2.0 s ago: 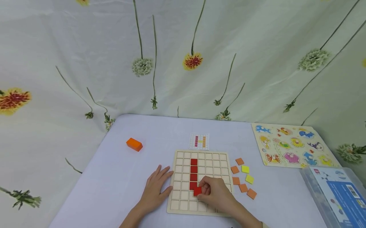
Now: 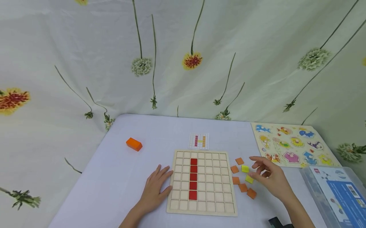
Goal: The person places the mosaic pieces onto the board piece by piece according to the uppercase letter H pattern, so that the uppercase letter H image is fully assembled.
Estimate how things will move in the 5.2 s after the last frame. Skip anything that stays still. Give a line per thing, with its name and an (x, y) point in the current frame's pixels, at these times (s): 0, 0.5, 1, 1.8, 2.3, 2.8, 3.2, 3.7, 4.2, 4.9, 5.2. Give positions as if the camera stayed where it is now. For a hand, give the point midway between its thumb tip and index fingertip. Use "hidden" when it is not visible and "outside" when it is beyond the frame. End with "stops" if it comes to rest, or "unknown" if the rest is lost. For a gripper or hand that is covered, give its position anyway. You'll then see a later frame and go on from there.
yellow square tile: (249, 179) (249, 179) (249, 179) (249, 178) (251, 177) (250, 171) (240, 165) (217, 166) (205, 173) (202, 176) (202, 177)
right hand: (240, 165) (245, 171) (242, 177) (243, 179) (244, 177) (242, 172) (233, 166) (211, 168) (199, 174) (195, 178) (196, 178)

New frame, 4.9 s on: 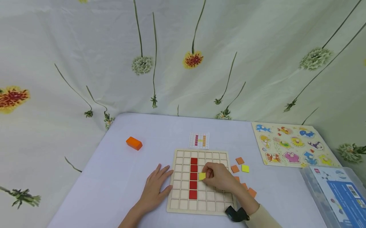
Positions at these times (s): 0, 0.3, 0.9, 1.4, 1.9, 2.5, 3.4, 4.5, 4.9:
right hand: (196, 177) (196, 177) (195, 178) (205, 169) (235, 157) (246, 158) (240, 166) (239, 168) (242, 165)

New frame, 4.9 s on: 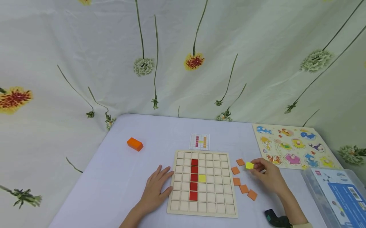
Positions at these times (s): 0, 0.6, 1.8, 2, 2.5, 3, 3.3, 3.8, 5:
yellow square tile: (249, 166) (240, 164) (212, 176) (212, 177) stops
right hand: (243, 167) (233, 165) (206, 178) (205, 178) (204, 179) (206, 179) (216, 165) (239, 152) (234, 162)

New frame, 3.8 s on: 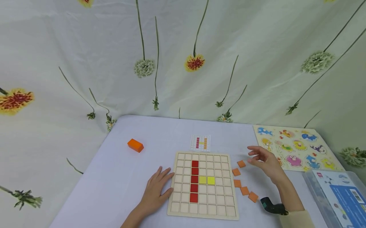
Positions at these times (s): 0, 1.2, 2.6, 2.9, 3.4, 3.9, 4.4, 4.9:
orange square tile: (241, 164) (241, 164) (243, 162) (235, 159) (224, 162) (218, 164) stops
right hand: (240, 153) (235, 163) (236, 162) (229, 160) (218, 162) (212, 164) (211, 165) (215, 162)

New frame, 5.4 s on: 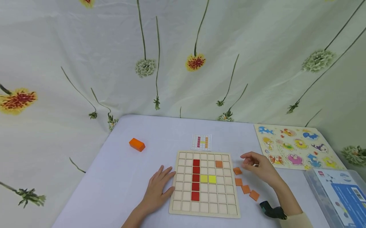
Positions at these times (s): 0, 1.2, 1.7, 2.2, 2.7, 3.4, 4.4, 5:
orange square tile: (237, 171) (237, 171) (237, 171) (238, 170) (241, 167) (230, 167) (220, 171) (219, 171)
right hand: (234, 161) (232, 169) (231, 170) (233, 169) (235, 167) (225, 168) (214, 172) (222, 168)

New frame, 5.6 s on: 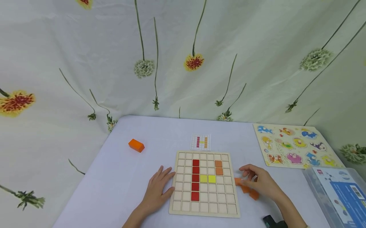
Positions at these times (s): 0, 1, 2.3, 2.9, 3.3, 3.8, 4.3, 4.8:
orange square tile: (238, 181) (238, 182) (240, 174) (231, 173) (223, 175) (220, 178) stops
right hand: (231, 175) (229, 180) (233, 175) (225, 173) (217, 177) (214, 179) (215, 178) (235, 172)

